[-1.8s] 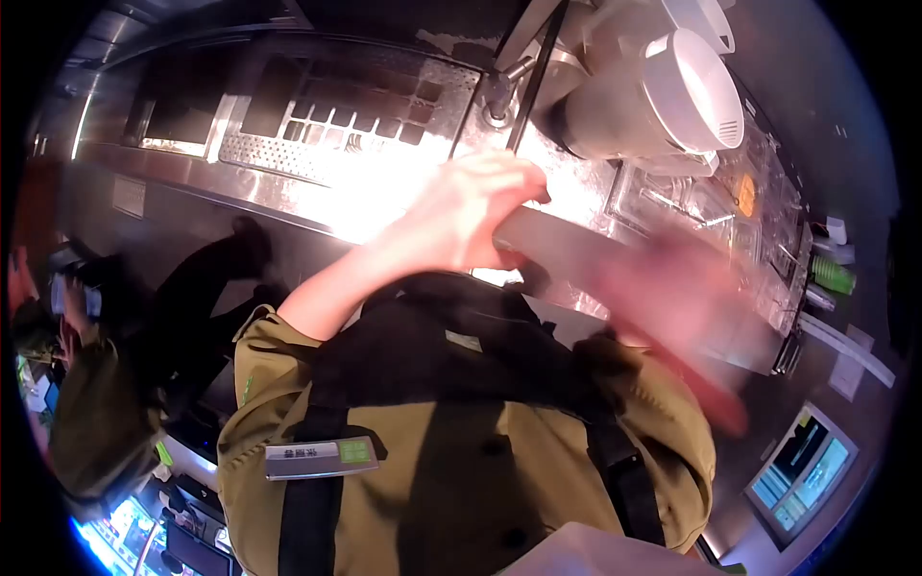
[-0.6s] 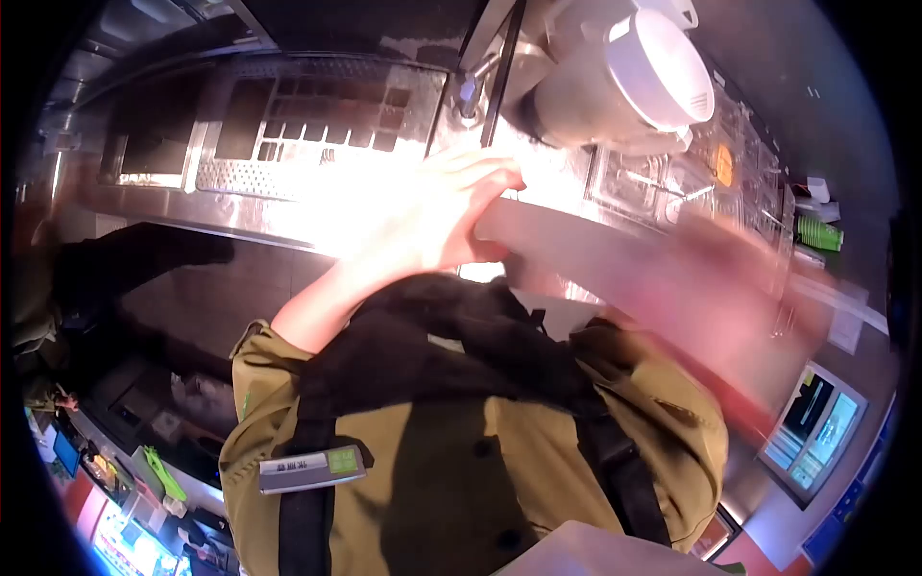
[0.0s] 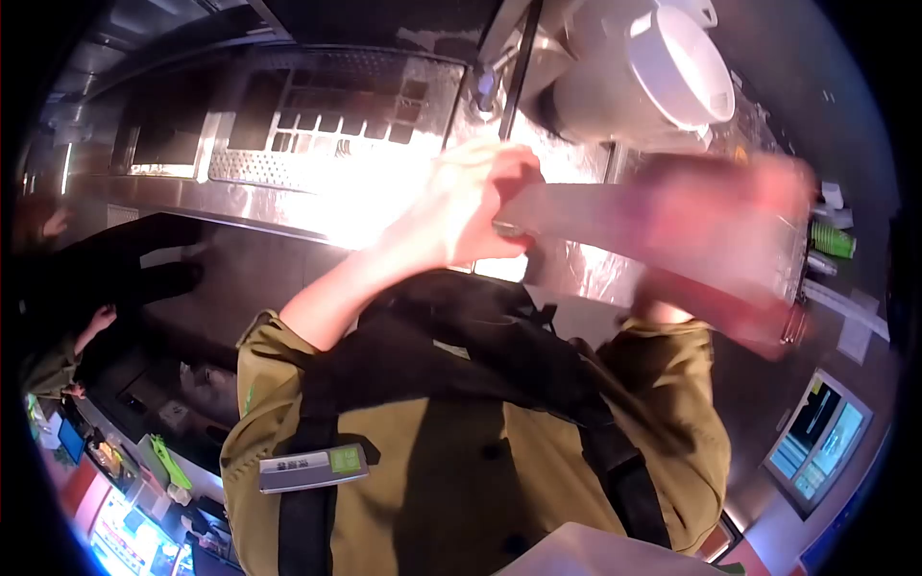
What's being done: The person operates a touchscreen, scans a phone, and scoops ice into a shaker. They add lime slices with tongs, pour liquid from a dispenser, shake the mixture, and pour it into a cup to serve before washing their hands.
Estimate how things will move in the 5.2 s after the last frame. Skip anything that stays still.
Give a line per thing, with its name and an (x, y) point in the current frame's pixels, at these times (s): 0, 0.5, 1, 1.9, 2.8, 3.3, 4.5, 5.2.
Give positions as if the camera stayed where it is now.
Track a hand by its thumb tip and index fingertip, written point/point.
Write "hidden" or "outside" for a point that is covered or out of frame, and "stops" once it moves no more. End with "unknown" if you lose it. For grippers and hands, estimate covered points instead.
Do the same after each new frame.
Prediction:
frosted plastic muddler: (641, 223) (612, 227) (579, 209) (689, 292) (582, 209) (587, 200) (696, 275) (598, 187)
left hand: (517, 228)/(527, 182) (518, 228)/(535, 171) (521, 231)/(531, 182) (510, 231)/(532, 173) (520, 217)/(525, 165) (525, 227)/(526, 159) (527, 237)/(536, 172) (516, 236)/(531, 173)
right hand: (857, 387)/(872, 328) (845, 391)/(859, 332) (749, 354)/(737, 267) (862, 390)/(877, 367) (858, 377)/(870, 359) (605, 260)/(584, 205) (647, 259)/(609, 144) (577, 228)/(579, 161)

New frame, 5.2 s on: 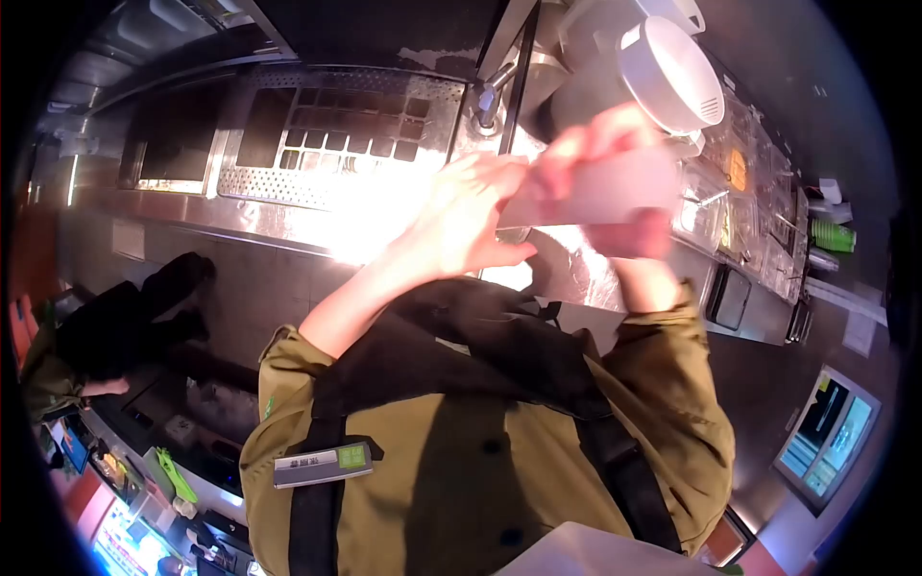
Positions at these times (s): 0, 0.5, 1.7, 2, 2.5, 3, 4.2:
frosted plastic muddler: (591, 192) (578, 229) (713, 238) (511, 133) (490, 162) stops
clear plastic shaker cup: (510, 228) (513, 233) (514, 220) (438, 166) (317, 23) (319, 20) (302, 26)
left hand: (519, 245)/(531, 184) (525, 249)/(536, 185) (527, 276)/(465, 154) (449, 170)/(367, 131) outside (347, 5)/outside (325, 14)/outside
right hand: (574, 231)/(574, 170) (594, 274)/(564, 206) (824, 447)/(873, 380) (500, 188)/(520, 137) (330, 194)/(367, 110) unknown

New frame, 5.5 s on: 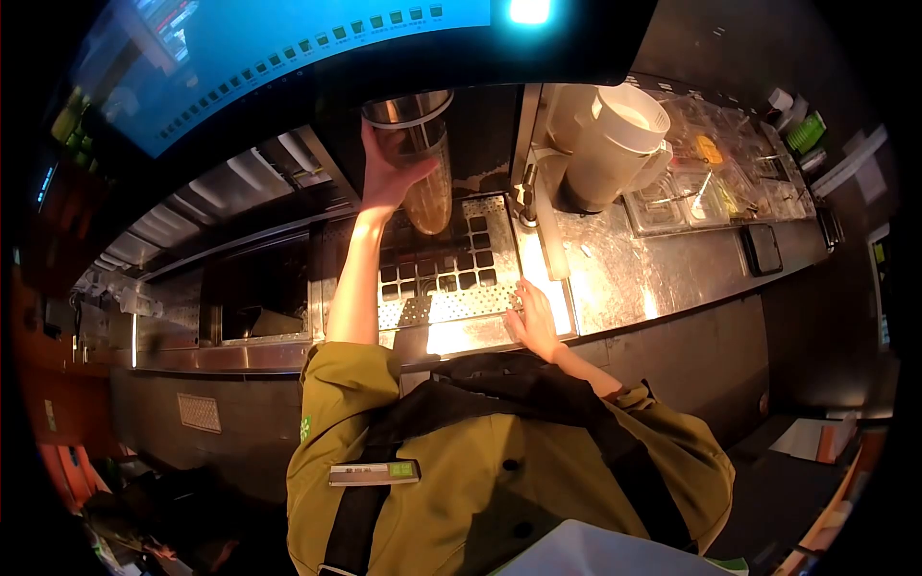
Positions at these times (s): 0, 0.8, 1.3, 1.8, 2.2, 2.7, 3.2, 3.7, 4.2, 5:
clear plastic shaker cup: (418, 166) (419, 165) (421, 165) (424, 166) (425, 167) (430, 174) (320, 237) (139, 333) stops
left hand: (434, 164)/(373, 107) (436, 163)/(380, 114) (437, 162)/(387, 117) (442, 165)/(395, 121) (440, 165)/(394, 122) (444, 172)/(391, 125) (331, 234)/(257, 232) (145, 329)/(116, 337) (143, 326)/(117, 328) (123, 345)/(120, 340)
right hand: (512, 312)/(519, 292) (513, 310)/(519, 292) (515, 309)/(521, 292) (514, 310)/(522, 290) (514, 310)/(520, 291) (515, 311)/(519, 296) (492, 311)/(487, 299) (231, 316)/(232, 316) (257, 328)/(261, 326) (248, 309)/(255, 311)

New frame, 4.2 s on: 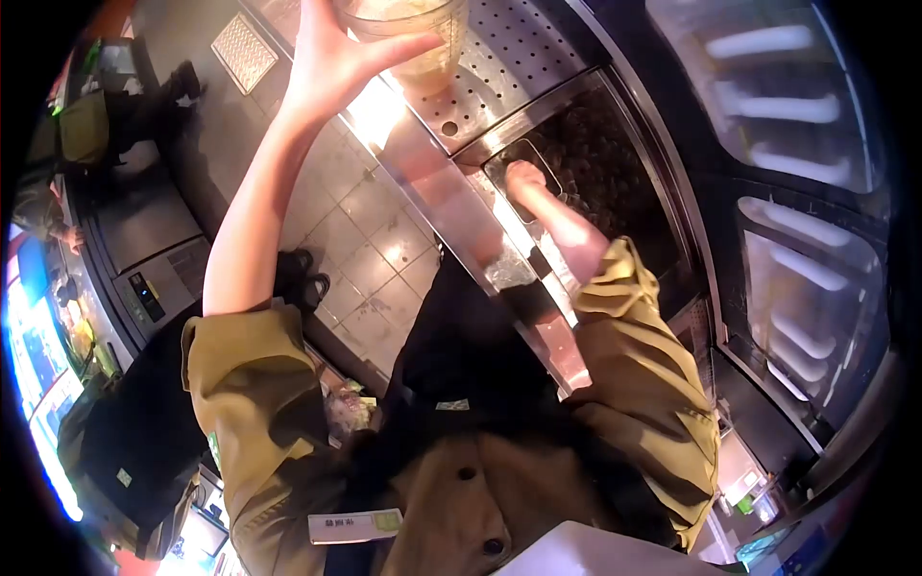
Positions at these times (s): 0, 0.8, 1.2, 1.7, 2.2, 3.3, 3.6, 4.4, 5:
clear plastic shaker cup: (415, 36) (422, 35) (422, 35) (424, 41) (424, 56) (424, 56) (413, 19) (451, 37) (451, 37)
metal ice scoop: hidden (534, 184) (554, 177) outside (631, 171) (613, 225) (636, 54) hidden hidden
left hand: (433, 44)/outside (287, 25)/outside (284, 34)/outside (412, 48)/outside (307, 52)/outside (341, 59)/outside (397, 31)/outside unknown
right hand: (511, 180)/(511, 176) (562, 199)/(565, 214) (587, 196)/(583, 203) (699, 1)/(680, 18) (662, 189)/(663, 202) (658, 239)/(647, 238) (761, 96)/(745, 99) (566, 162)/(590, 154) (597, 190)/(610, 182)

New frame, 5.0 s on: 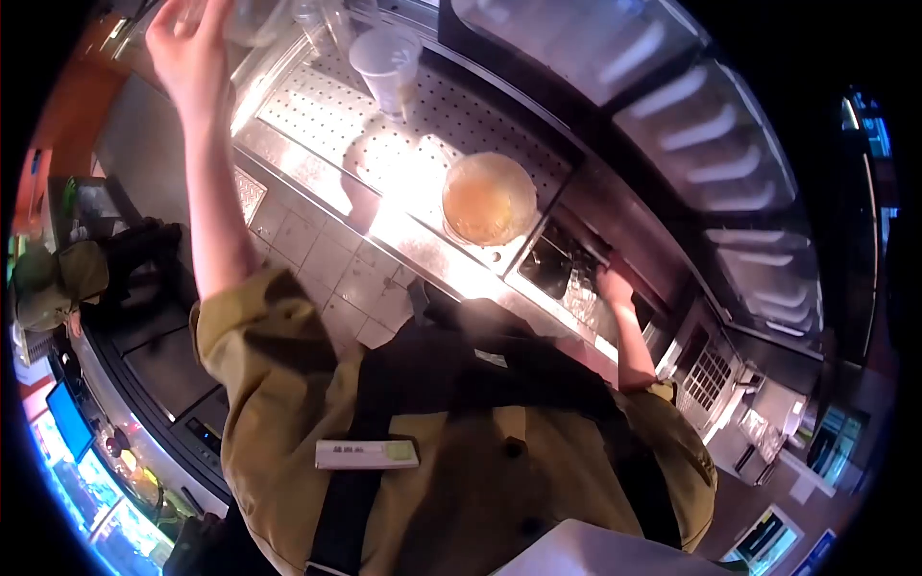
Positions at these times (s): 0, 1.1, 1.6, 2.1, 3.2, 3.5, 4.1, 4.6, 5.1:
clear plastic shaker cup: (488, 202) (482, 192) (476, 194) (411, 333) (345, 415) (364, 324) (316, 405) (364, 364) (432, 355)
clear domed shaker lid: (248, 17) (519, 199) (505, 204) (574, 475) (515, 562) (542, 536) (521, 557) (538, 545) (549, 549)
small clear shaker cap: hidden hidden (503, 182) (600, 480) hidden hidden (552, 561) (562, 560) (571, 558)
steel sliding ice bin lid: (622, 230) (620, 289) stops
left hand: outside (530, 217)/(442, 110) (405, 237)/(448, 235) (371, 453)/(411, 311) unknown
right hand: (603, 260)/(610, 249) (502, 179)/(492, 150) (482, 178)/(461, 152) (575, 496)/(594, 457) (528, 562)/(542, 552) (526, 553)/(541, 531) (548, 541)/(566, 507) (557, 544)/(573, 511) (570, 542)/(630, 473)

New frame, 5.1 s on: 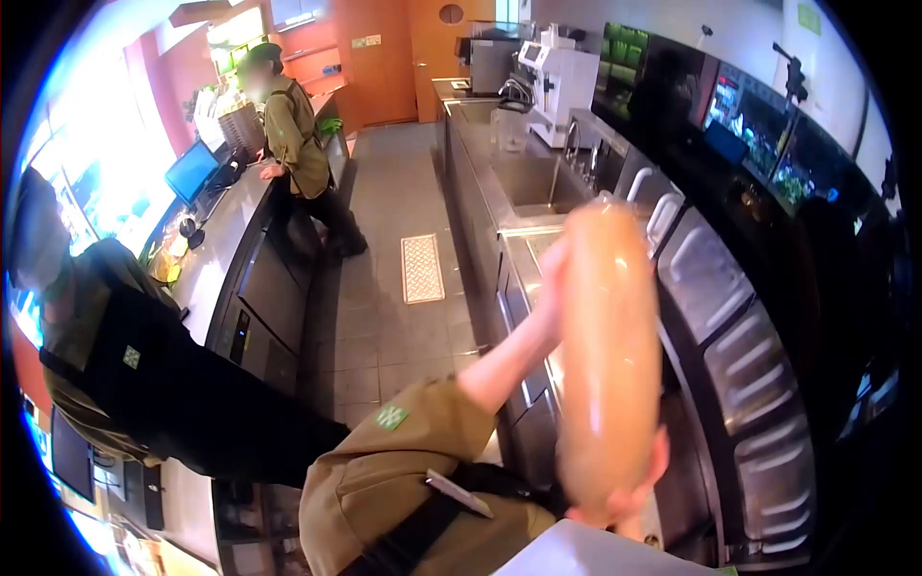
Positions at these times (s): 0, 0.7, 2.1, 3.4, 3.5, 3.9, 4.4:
clear plastic shaker cup: (608, 317) (589, 236) (541, 269) (565, 236) (498, 268) (573, 211) (552, 208)
clear domed shaker lid: (608, 461) (635, 330) (582, 341) (583, 335) (509, 386) (599, 291) (597, 282)
small clear shaker cap: (608, 507) (652, 370) hidden hidden hidden hidden hidden
left hand: (594, 185)/(641, 199) (547, 153)/(554, 155) (445, 195)/(472, 186) (513, 146)/(529, 147) (505, 153)/(521, 154) (514, 144)/(527, 144) (521, 160)/(536, 157)
right hand: (650, 400)/(689, 351) (647, 383)/(680, 344) (598, 322)/(605, 295) (540, 374)/(548, 345) (558, 370)/(564, 334) (548, 359)/(543, 352) (615, 258)/(623, 234)

